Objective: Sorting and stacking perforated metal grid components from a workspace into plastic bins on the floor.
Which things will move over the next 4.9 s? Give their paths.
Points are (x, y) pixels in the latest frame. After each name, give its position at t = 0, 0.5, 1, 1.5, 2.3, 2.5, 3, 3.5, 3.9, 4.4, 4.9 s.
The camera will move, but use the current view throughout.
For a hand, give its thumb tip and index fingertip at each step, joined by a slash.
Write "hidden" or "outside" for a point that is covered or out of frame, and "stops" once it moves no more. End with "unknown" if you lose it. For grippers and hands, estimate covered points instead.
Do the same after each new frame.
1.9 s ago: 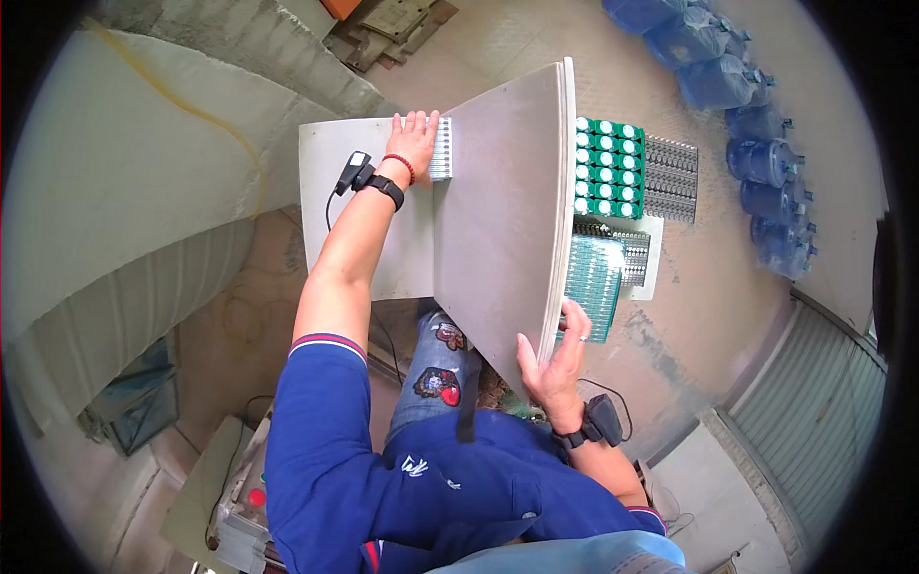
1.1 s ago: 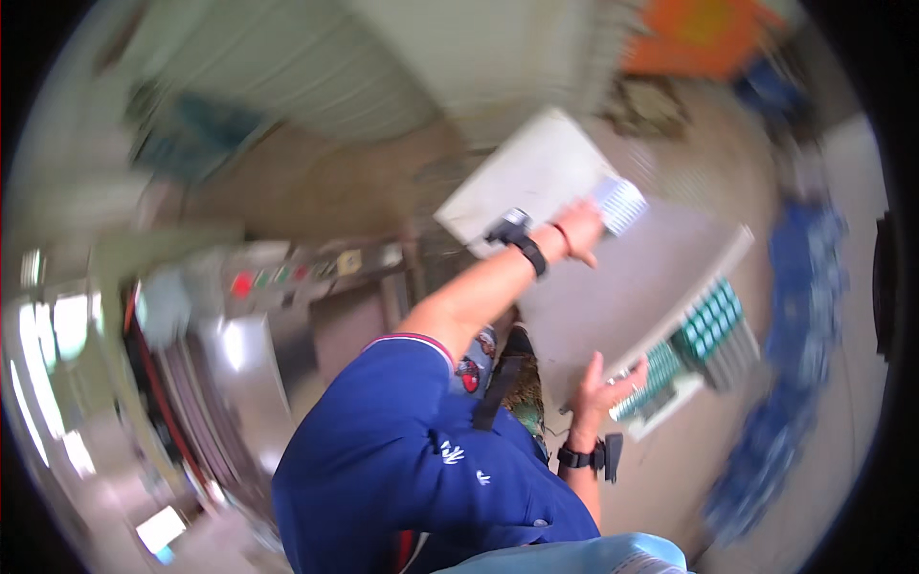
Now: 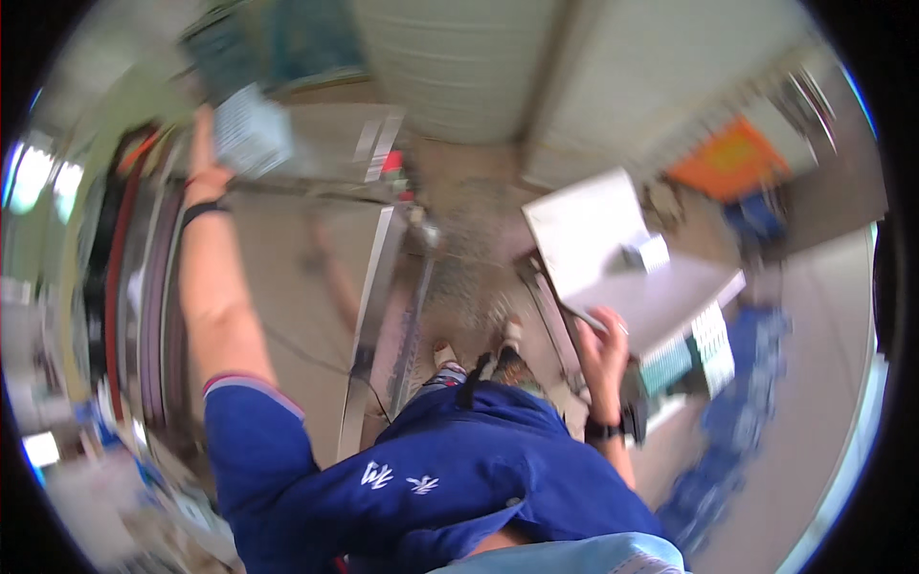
stack of white panels with dark slotted stripes: (253, 132) (297, 125) (359, 128) (388, 221) (283, 292) (288, 293) (450, 261) (646, 230) (670, 247) (649, 258) (657, 259)
left hand: (199, 109)/(231, 107) (281, 96)/(294, 101) (372, 104)/(393, 113) (393, 234)/(363, 172) (338, 328)/(258, 279) (340, 324)/(258, 281) (456, 319)/(461, 260) (637, 224)/(643, 230) (668, 249)/(668, 252) (664, 240)/(645, 242) (642, 231)/(625, 240)
right hand: (583, 326)/(593, 313) (415, 183)/(436, 162) (352, 141)/(366, 143) (392, 291)/(413, 198) (342, 331)/(283, 249) (345, 325)/(293, 246) (456, 340)/(478, 236) (649, 332)/(664, 325) (627, 369)/(638, 374) (626, 366)/(633, 372) (652, 378)/(659, 377)

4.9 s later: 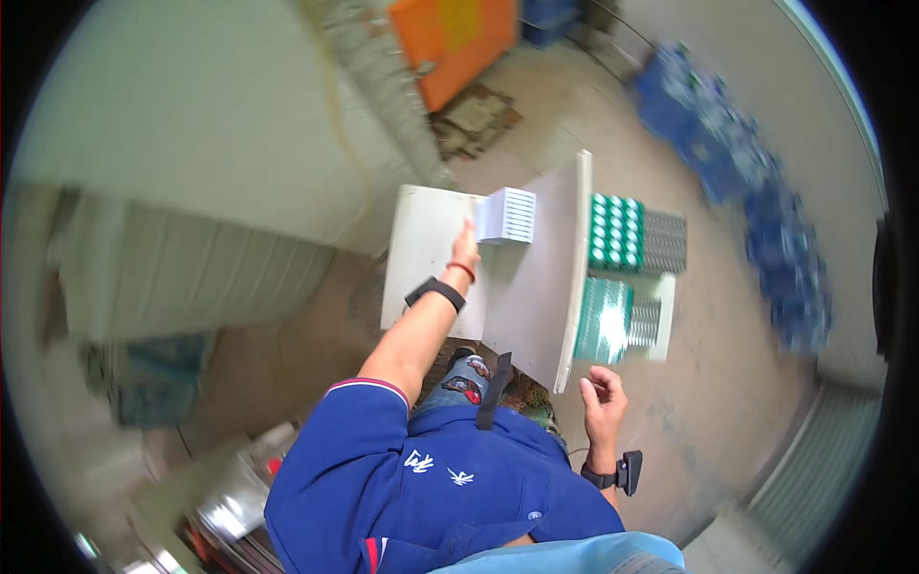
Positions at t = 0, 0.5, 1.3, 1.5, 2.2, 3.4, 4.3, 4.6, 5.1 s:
stack of pale blue fine-grid panels: outside outside outside outside outside outside (449, 540) (487, 489) (571, 406)
stack of white plates with a square center hole: outside outside outside outside outside outside outside outside (351, 428)
left hand: (467, 218)/(469, 232) (441, 415)/(449, 407) outside outside outside outside outside outside (324, 436)/(330, 412)
right hand: (586, 382)/(594, 371) (528, 414)/(526, 411) outside outside outside outside (457, 550)/(436, 536) (496, 500)/(473, 483) (574, 422)/(563, 397)

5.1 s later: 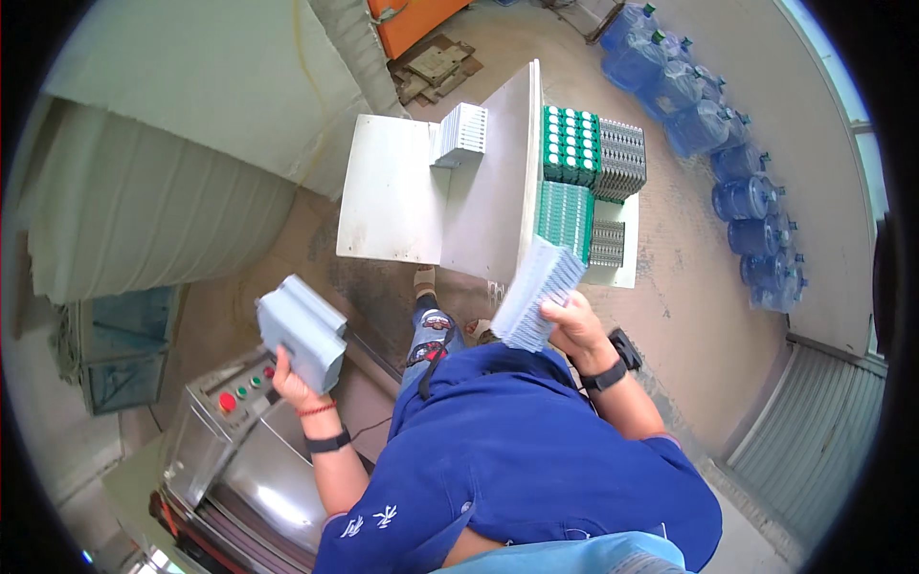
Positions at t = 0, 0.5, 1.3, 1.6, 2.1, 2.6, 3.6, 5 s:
stack of pale blue fine-grid panels: (537, 294) (570, 310) (580, 287) (600, 209) (560, 147) (558, 139) (558, 139) hidden
stack of white plates with a square center hole: (302, 333) (369, 153) (420, 148) (418, 144) (418, 144) (418, 144) (418, 144) hidden
left hand: (276, 350)/(284, 326) (361, 155)/(365, 148) (418, 157)/(399, 136) (391, 161)/(373, 152) (354, 226)/(350, 226) (374, 226)/(372, 224) (369, 266)/(366, 268) (665, 416)/(662, 411)
right hand: (542, 311)/(528, 287) (574, 320)/(573, 305) (583, 293)/(588, 287) (592, 213)/(602, 199) (549, 148)/(577, 142) (560, 186)/(589, 155) (586, 342)/(594, 340) (585, 514)/(579, 512)

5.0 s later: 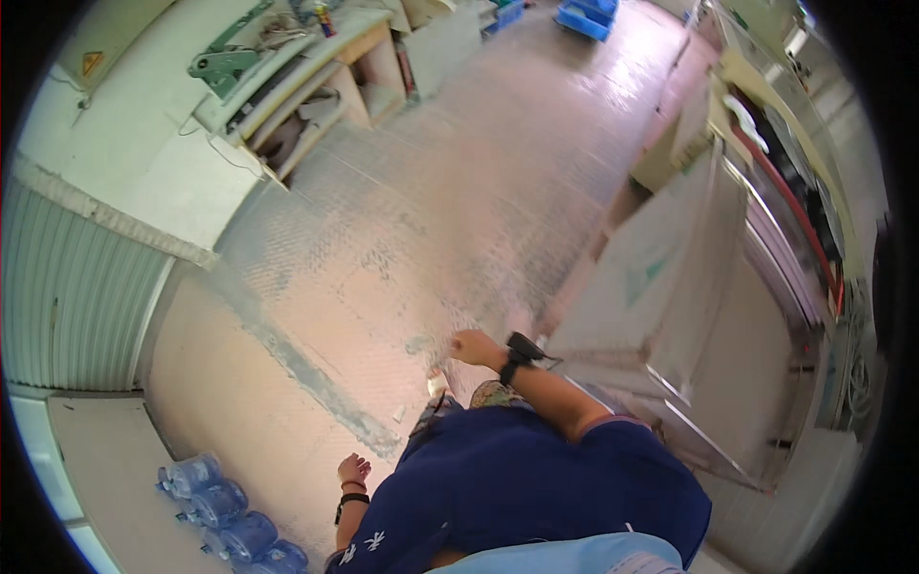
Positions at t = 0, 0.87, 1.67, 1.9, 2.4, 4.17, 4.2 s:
left hand: (355, 455)/(358, 456) (370, 219)/(372, 224) (387, 107)/(374, 115) (402, 79)/(390, 87) outside outside outside
right hand: (450, 355)/(453, 347) (541, 220)/(542, 224) (577, 155)/(579, 163) (610, 116)/(610, 123) (657, 108)/(661, 112) outside outside

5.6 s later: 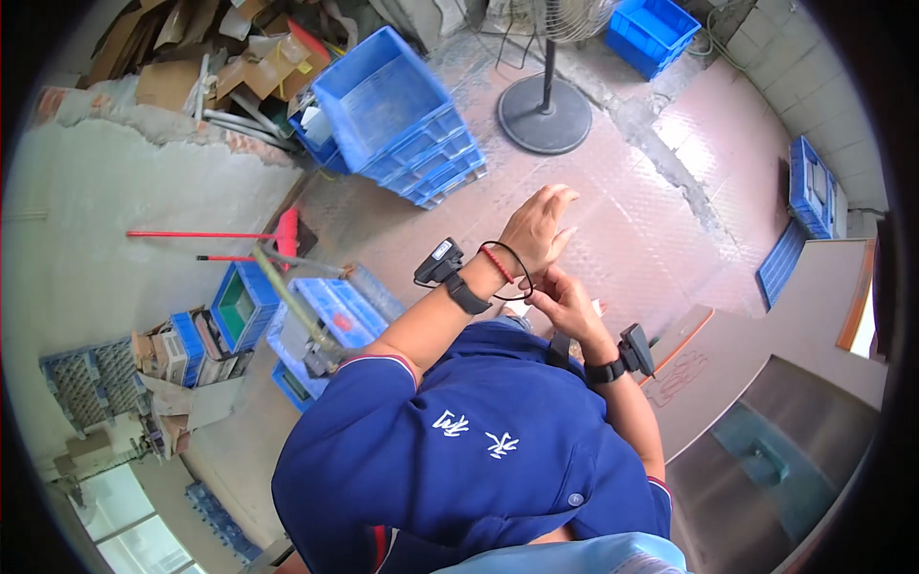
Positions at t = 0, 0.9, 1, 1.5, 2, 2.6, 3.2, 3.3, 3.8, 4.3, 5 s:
left hand: (570, 228)/(574, 196) (802, 118)/(804, 116) (809, 153)/(812, 151) (855, 193)/(855, 192) (859, 181)/(855, 182) unknown
right hand: (529, 291)/(525, 280) (827, 150)/(826, 147) (841, 114)/(838, 111) unknown

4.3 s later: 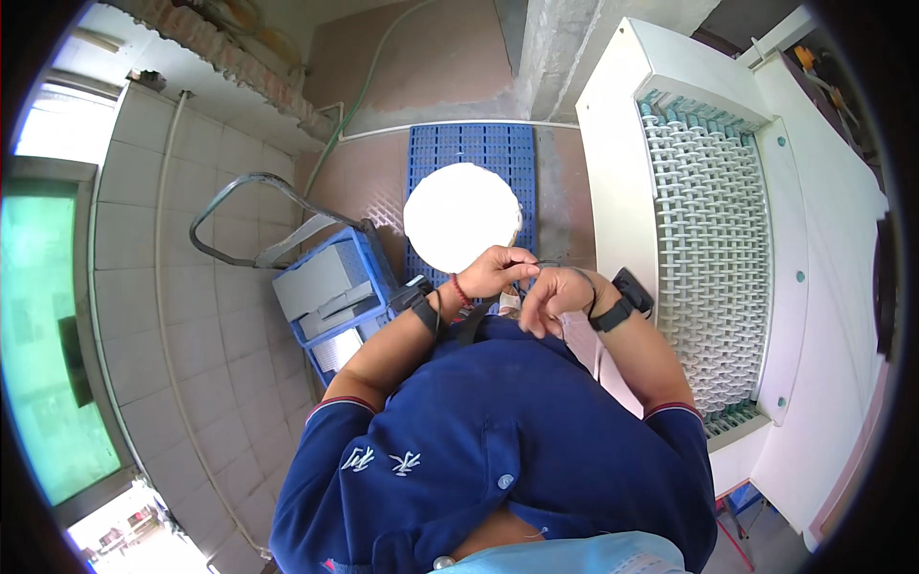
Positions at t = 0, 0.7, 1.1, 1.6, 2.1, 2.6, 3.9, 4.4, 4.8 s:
left hand: (532, 278)/(538, 276) (355, 282)/(359, 279) (339, 379)/(343, 378) (340, 328)/(341, 328) (348, 355)/(350, 354) (399, 397)/(404, 397) (413, 415)/(417, 413) (493, 528)/(492, 534) (425, 547)/(428, 548)
right hand: (535, 326)/(517, 333) (586, 204)/(587, 194) (479, 198)/(480, 188) (416, 221)/(419, 214) (396, 257)/(397, 253) (463, 336)/(465, 333) (417, 356)/(420, 347) (409, 368)/(410, 360) (411, 363)/(411, 355)

